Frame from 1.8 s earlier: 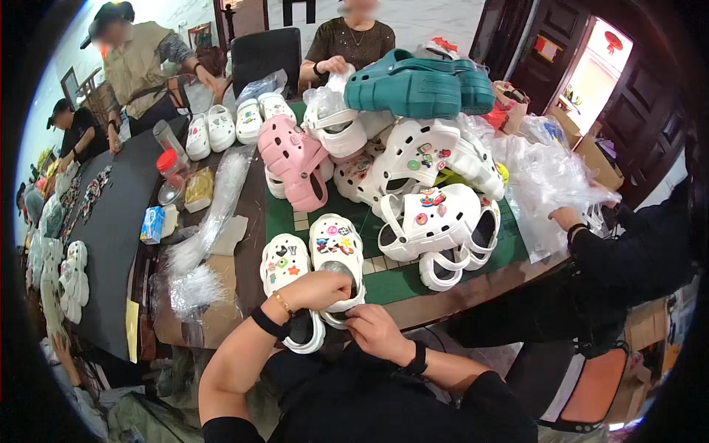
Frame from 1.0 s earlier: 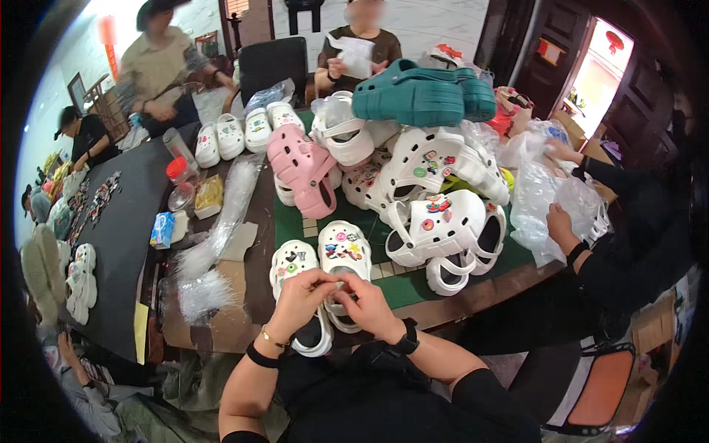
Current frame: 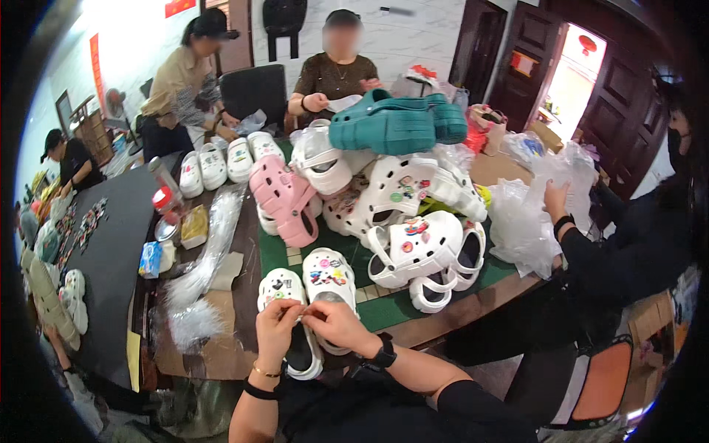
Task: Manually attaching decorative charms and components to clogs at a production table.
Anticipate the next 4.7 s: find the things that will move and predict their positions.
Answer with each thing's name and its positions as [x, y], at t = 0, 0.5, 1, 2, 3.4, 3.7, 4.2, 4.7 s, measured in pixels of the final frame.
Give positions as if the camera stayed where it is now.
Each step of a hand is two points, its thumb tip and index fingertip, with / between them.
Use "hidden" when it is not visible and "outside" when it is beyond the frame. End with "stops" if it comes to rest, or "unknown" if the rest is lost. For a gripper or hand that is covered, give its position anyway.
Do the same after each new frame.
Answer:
thin clear plastic tie: [302, 311] [303, 310] [309, 303] [316, 303] [316, 301] [323, 297] [327, 298] [318, 302]
left hand: [299, 308]/[299, 305] [292, 306]/[294, 301] [301, 309]/[304, 299] [309, 312]/[309, 307] [311, 314]/[308, 300] [318, 309]/[319, 299] [319, 308]/[317, 299] [314, 313]/[311, 300]
right hand: [306, 317]/[307, 314] [310, 313]/[308, 311] [315, 308]/[310, 304] [325, 302]/[322, 306] [323, 304]/[323, 307] [332, 300]/[332, 304] [333, 301]/[332, 303] [325, 304]/[324, 305]

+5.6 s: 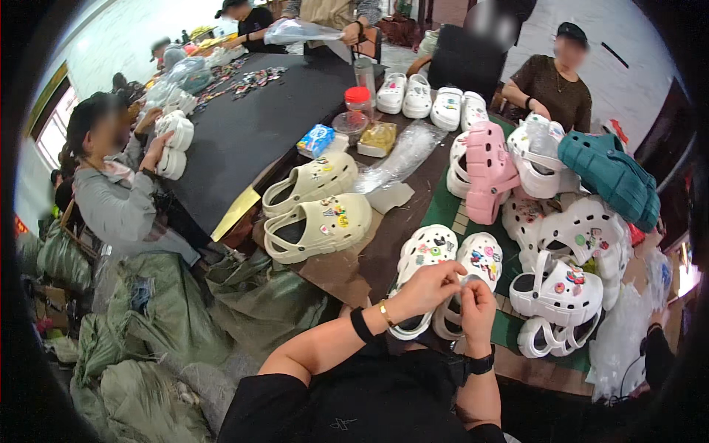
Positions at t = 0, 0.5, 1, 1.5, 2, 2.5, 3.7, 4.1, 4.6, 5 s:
white clog with green and black charms: [424, 264] [424, 264] [424, 264] [424, 264] [424, 264] [424, 264] [424, 264] [425, 280] [428, 283] [526, 276]
white clog with colorful charms: [476, 271] [476, 271] [476, 271] [476, 271] [476, 271] [476, 271] [476, 276] [473, 282] [476, 280] [566, 241]
beige clog with rainbow charm: [311, 183] [311, 183] [311, 183] [311, 183] [311, 183] [311, 183] [317, 179] [321, 176] [306, 113] [386, 191]
beige clog with yellow charms: [318, 227] [318, 227] [318, 227] [318, 227] [318, 227] [318, 227] [321, 225] [325, 223] [332, 166] [411, 242]
left hand: [458, 288]/[462, 275] [457, 289]/[457, 285] [452, 290]/[451, 286] [452, 291]/[451, 285] [450, 291]/[451, 285] [344, 247]/[342, 222] [300, 213]/[291, 192] [295, 195]/[298, 190] [281, 156]/[287, 149] [357, 206]/[370, 205]
right hand: [465, 289]/[463, 291] [469, 287]/[467, 292] [461, 290]/[459, 291] [465, 289]/[466, 287] [458, 289]/[461, 286] [458, 300]/[466, 296] [432, 298]/[450, 306] [432, 297]/[445, 305] [439, 297]/[449, 305] [534, 308]/[537, 316]

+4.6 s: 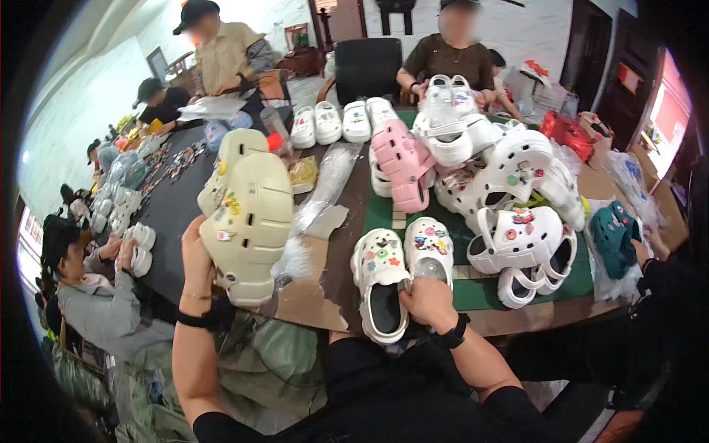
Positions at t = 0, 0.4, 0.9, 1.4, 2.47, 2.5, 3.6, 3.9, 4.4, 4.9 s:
white clog with green and black charms: [381, 284] [453, 241] [597, 227] [573, 267] [573, 267] [573, 267] [573, 267] [573, 267] hidden hidden
white clog with colorful charms: [429, 264] [488, 193] [612, 231] hidden hidden hidden hidden hidden hidden hidden
beige clog with rainbow charm: [222, 183] [302, 222] [356, 242] [365, 258] [362, 266] [362, 266] [363, 275] stops
beige clog with yellow charms: [250, 219] [325, 255] [383, 275] [403, 284] [408, 285] [407, 285] [410, 279] stops
left hand: [216, 225]/[220, 217] [289, 243]/[300, 238] [347, 264]/[347, 261] [348, 285]/[342, 285] [374, 313]/[382, 286] [378, 314]/[384, 286] [303, 300]/[299, 299] [302, 297]/[300, 298] [310, 284]/[311, 289] [319, 276]/[310, 278]
right hand: [401, 292]/[415, 296] [482, 265]/[492, 270] [605, 247]/[606, 255] [617, 272]/[619, 271] [421, 306]/[424, 297] [422, 307]/[427, 292] [426, 294]/[435, 267] unknown

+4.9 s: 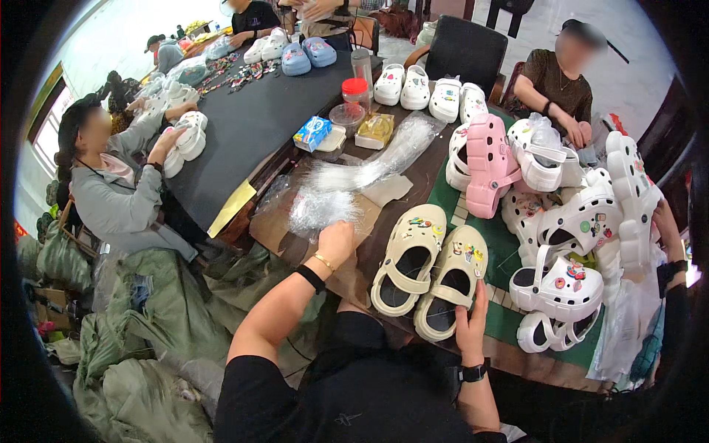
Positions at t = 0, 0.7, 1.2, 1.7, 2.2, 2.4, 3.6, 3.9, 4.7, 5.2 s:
short clear plastic tie: hidden hidden hidden hidden hidden hidden hidden hidden [343, 245] [416, 294]
left hand: [360, 239]/[349, 238] [418, 200]/[409, 192] [413, 203]/[409, 198] [382, 208]/[380, 204] [396, 207]/[392, 205] [396, 210]/[392, 209] [327, 238]/[317, 231] [322, 236]/[313, 233] [326, 253]/[322, 246] [324, 272]/[322, 263]
right hand: [461, 307]/[480, 282] [463, 319]/[476, 298] [461, 319]/[473, 298] [465, 317]/[475, 295] [464, 318]/[475, 296] [465, 317]/[476, 295] [469, 315]/[479, 294] [494, 297]/[502, 281] [349, 261]/[354, 253] [421, 299]/[421, 293]

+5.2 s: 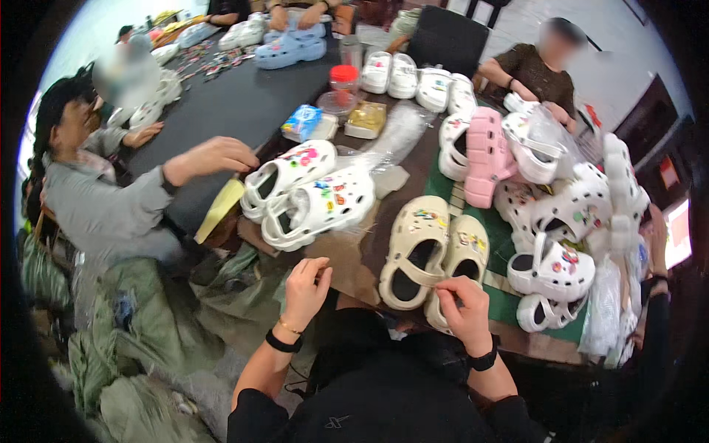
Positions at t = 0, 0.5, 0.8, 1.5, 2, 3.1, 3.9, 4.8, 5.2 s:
short clear plastic tie: [435, 288] [462, 303] [472, 291] [467, 299] [469, 299] stops
left hand: [331, 270]/[328, 262] [400, 297]/[393, 275] [386, 256]/[383, 246] [339, 159]/[338, 158] [353, 162]/[345, 164] [357, 157]/[354, 158] stops
right hand: [441, 292]/[440, 286] [461, 307]/[472, 287] [474, 299]/[475, 291] [472, 304]/[471, 300] [472, 304]/[471, 301] [476, 303]/[476, 299] stops

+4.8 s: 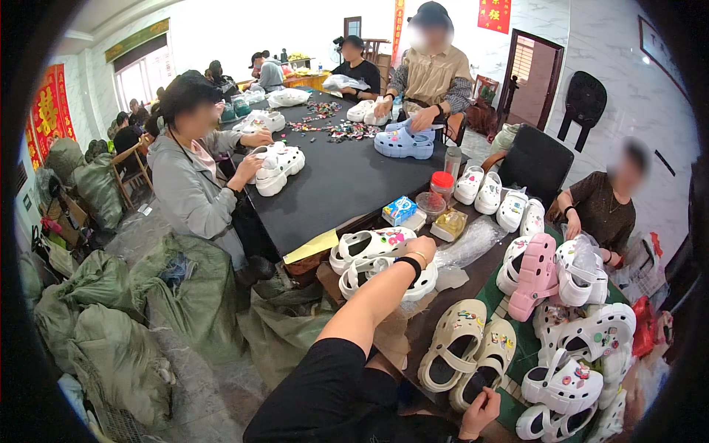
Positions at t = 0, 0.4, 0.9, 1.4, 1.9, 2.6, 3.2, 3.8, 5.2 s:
short clear plastic tie: [485, 389] [484, 389] [483, 390] [480, 389] [479, 390] [481, 391] [500, 352] [477, 315] [468, 399]
long clear plastic string: hidden hidden [425, 241] [393, 239] [379, 236] [376, 257] [414, 285] hidden hidden
left hand: [429, 249]/[425, 250] [431, 249]/[429, 249] [418, 247]/[415, 247] [376, 250]/[374, 247] [378, 233]/[371, 234] [374, 251]/[372, 251] [412, 289]/[409, 288] [448, 278]/[448, 273] [446, 349]/[450, 343]
right hand: [486, 393]/[485, 391] [487, 394]/[486, 389] [484, 395]/[485, 392] [483, 394]/[482, 392] [481, 395]/[482, 391] [482, 396]/[482, 393] [496, 366]/[504, 349] [481, 315]/[473, 320] [471, 403]/[470, 403]

